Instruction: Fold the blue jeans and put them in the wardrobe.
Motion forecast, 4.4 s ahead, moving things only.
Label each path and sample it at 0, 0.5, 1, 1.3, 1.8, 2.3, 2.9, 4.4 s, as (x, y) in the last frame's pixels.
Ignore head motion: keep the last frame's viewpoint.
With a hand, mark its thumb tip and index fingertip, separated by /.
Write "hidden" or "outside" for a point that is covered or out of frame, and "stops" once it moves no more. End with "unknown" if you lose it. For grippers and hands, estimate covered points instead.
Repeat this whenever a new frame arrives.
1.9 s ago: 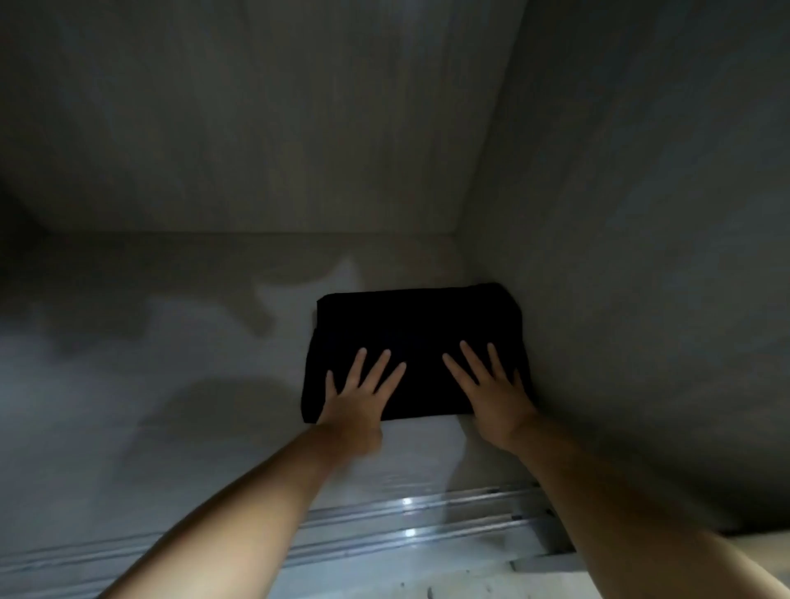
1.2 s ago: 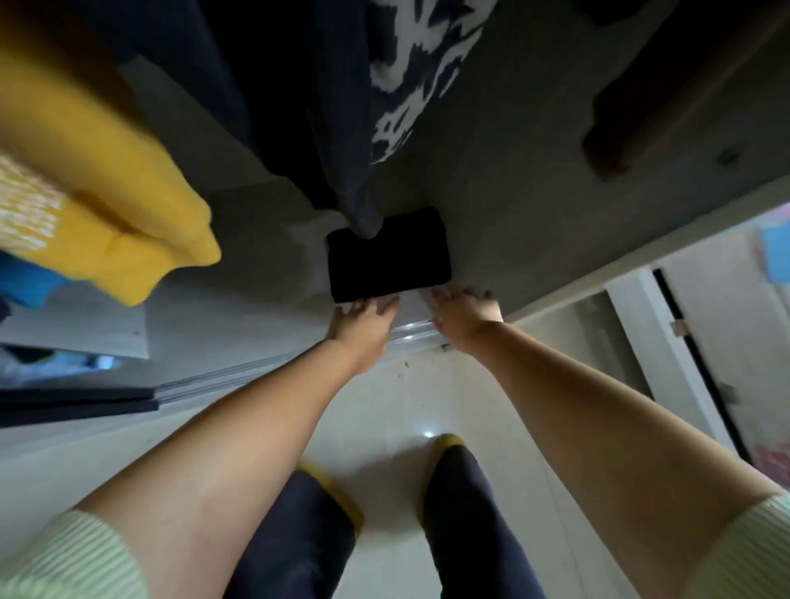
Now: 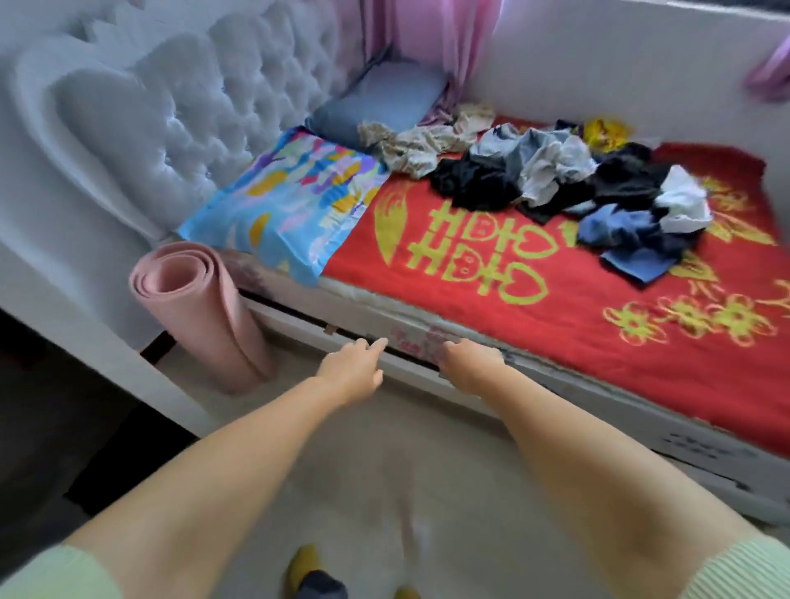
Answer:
blue jeans: (632, 241) (632, 241) (632, 241) (632, 241) (632, 241) (641, 237) (608, 227) (510, 232)
left hand: (380, 366)/(382, 334) (483, 273)/(483, 256) (524, 227)/(526, 216) (562, 224)/(563, 216) (609, 239)/(616, 229) (604, 236)/(605, 235) (555, 221)/(541, 219) (505, 244)/(508, 233)
right hand: (446, 360)/(449, 357) (544, 289)/(552, 293) (585, 250)/(590, 255) (622, 252)/(626, 258) (648, 265)/(651, 260) (660, 280)/(650, 279) (616, 323)/(617, 333) (541, 225)/(537, 248)

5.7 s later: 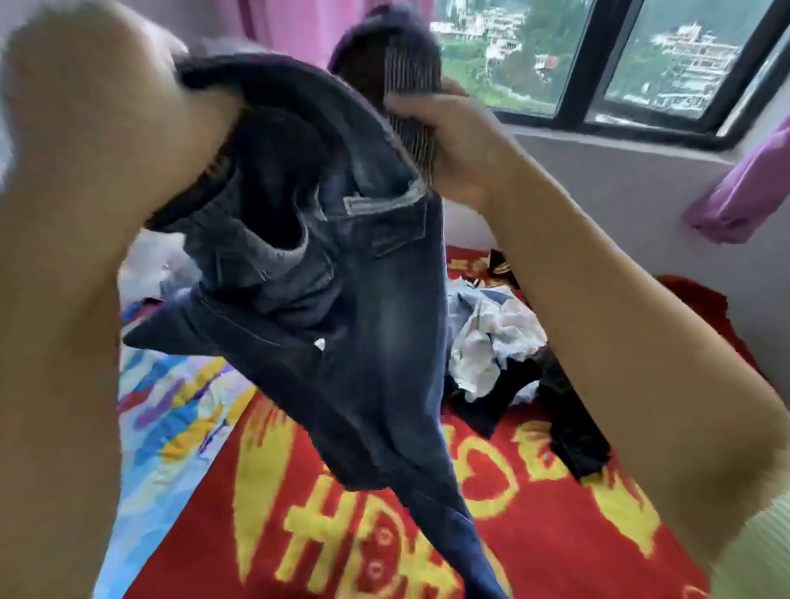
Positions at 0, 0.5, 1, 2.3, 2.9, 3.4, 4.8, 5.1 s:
blue jeans: (339, 272) (499, 498) (518, 543) (544, 594) (542, 576) (521, 557) (433, 520) (394, 495)
right hand: (385, 114)/(376, 106) (685, 482)/(674, 462) outside outside outside (531, 593)/(544, 597) (442, 515)/(444, 509) (425, 537)/(415, 512)

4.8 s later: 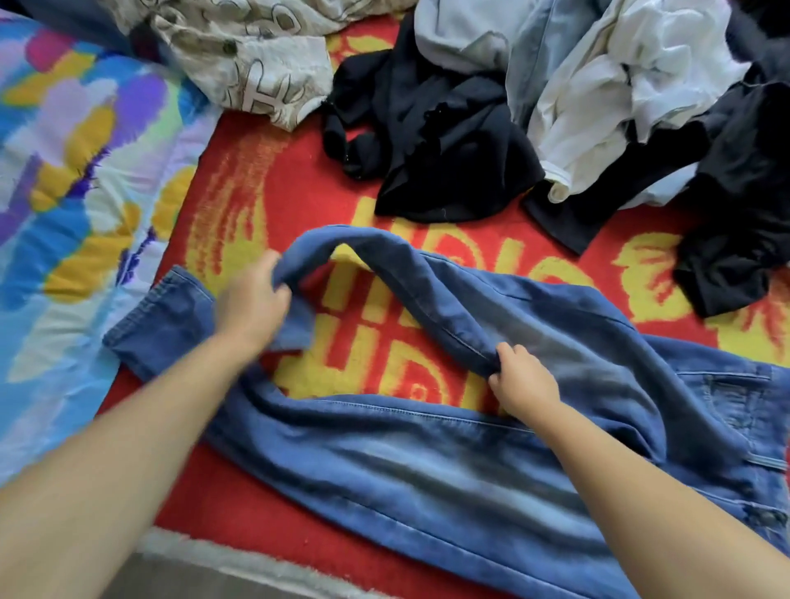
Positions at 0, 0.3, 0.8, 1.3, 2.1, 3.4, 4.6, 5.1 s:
blue jeans: (506, 414) (460, 398) (444, 379) (408, 370) (389, 381) (453, 424) (490, 436) (422, 459)
left hand: (275, 284)/(276, 270) (115, 199)/(79, 129) (173, 342)/(128, 313) (56, 374)/(24, 369) (42, 185)/(49, 183) (507, 328)/(515, 299) (555, 338)/(565, 336) (469, 574)/(476, 555)
right hand: (498, 373)/(500, 365) (476, 406)/(459, 369) (384, 417)/(385, 375) (348, 401)/(359, 392) (377, 278)/(380, 282) (726, 388)/(738, 373) outside outside

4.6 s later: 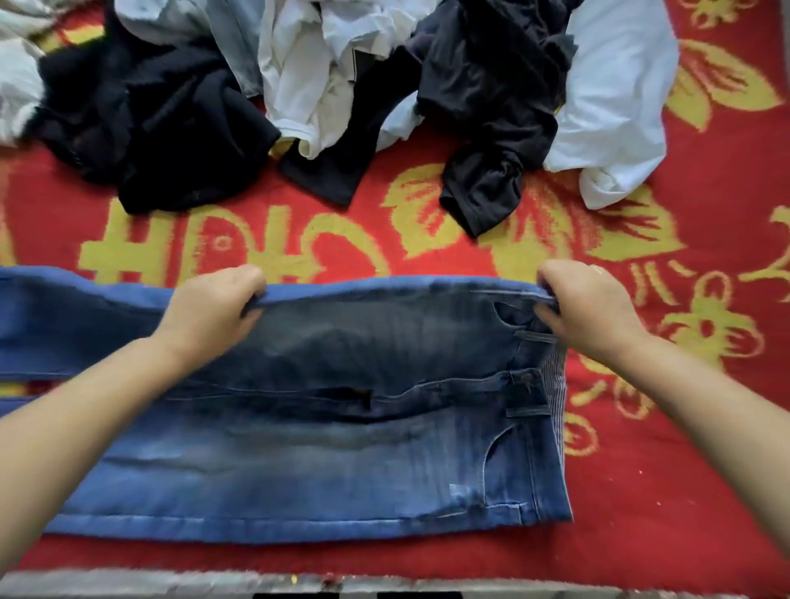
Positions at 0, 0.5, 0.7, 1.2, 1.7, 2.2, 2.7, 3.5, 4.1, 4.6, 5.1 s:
blue jeans: (302, 401) (272, 438) (277, 433) (277, 433) (261, 438) (228, 447) (259, 434) (217, 459) (327, 442) (331, 443) (347, 446)
left hand: (253, 298)/(249, 294) (269, 536)/(284, 516) (280, 500)/(296, 483) outside/(55, 383) outside outside outside outside (43, 502)/(60, 456) (8, 485)/(14, 465) (108, 530)/(148, 432)
right hand: (540, 301)/(547, 289) (509, 540)/(503, 508) (488, 471)/(484, 458) (129, 451)/(137, 437) (46, 487)/(33, 449) (13, 541)/outside (14, 487)/(27, 439) outside (92, 516)/(115, 453) (104, 508)/(141, 455) (158, 455)/(159, 437)

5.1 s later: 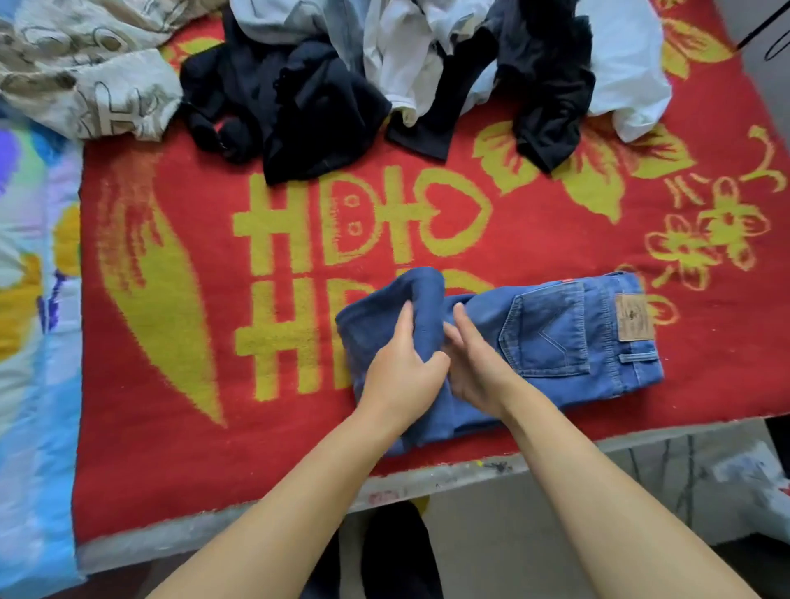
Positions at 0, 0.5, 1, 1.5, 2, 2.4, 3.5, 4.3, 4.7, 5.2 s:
blue jeans: (494, 352) (534, 359) (528, 355) (630, 345) (654, 337) (614, 328) (606, 325) (622, 340) outside hidden
left hand: (438, 354)/(426, 297) (450, 370)/(429, 332) (412, 374)/(372, 346) (621, 357)/(580, 300) (620, 319)/(607, 282) (584, 294)/(557, 265) (572, 394)/(587, 339) (533, 397)/(535, 335) outside outside
right hand: (446, 306)/(405, 320) (495, 351)/(504, 313) (471, 383)/(477, 342) (610, 296)/(562, 315) (645, 322)/(659, 283) (612, 307)/(618, 277) (640, 388)/(615, 340) (613, 347)/(574, 311) outside outside

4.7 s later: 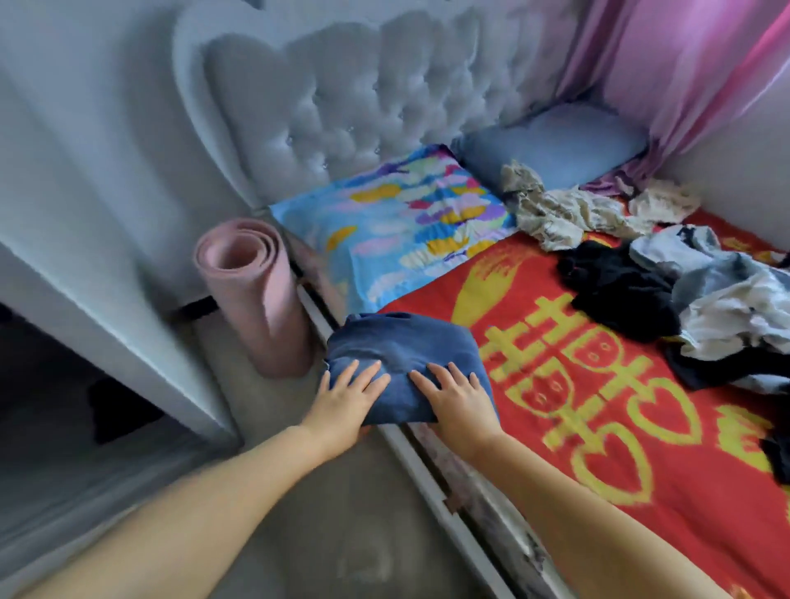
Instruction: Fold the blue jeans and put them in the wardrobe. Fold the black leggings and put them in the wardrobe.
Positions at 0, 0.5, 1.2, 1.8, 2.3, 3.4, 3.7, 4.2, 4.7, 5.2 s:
blue jeans: (405, 364) outside outside (109, 390) (70, 395) (70, 395) hidden hidden hidden hidden
left hand: (350, 409)/(382, 366) (2, 553)/(12, 488) (8, 486)/(7, 453) (124, 424)/(122, 396) (98, 416)/(92, 393) (132, 432)/(153, 403) (312, 436)/(323, 415) (573, 472)/(587, 447) (670, 396)/(674, 385) (756, 449)/(757, 434)
right hand: (431, 407)/(412, 363) (83, 493)/(50, 465) (58, 447)/(33, 435) (155, 408)/(135, 386) (123, 403)/(116, 377) (190, 444)/(217, 426) (370, 484)/(384, 470) (634, 545)/(640, 544) (745, 461)/(744, 468) outside

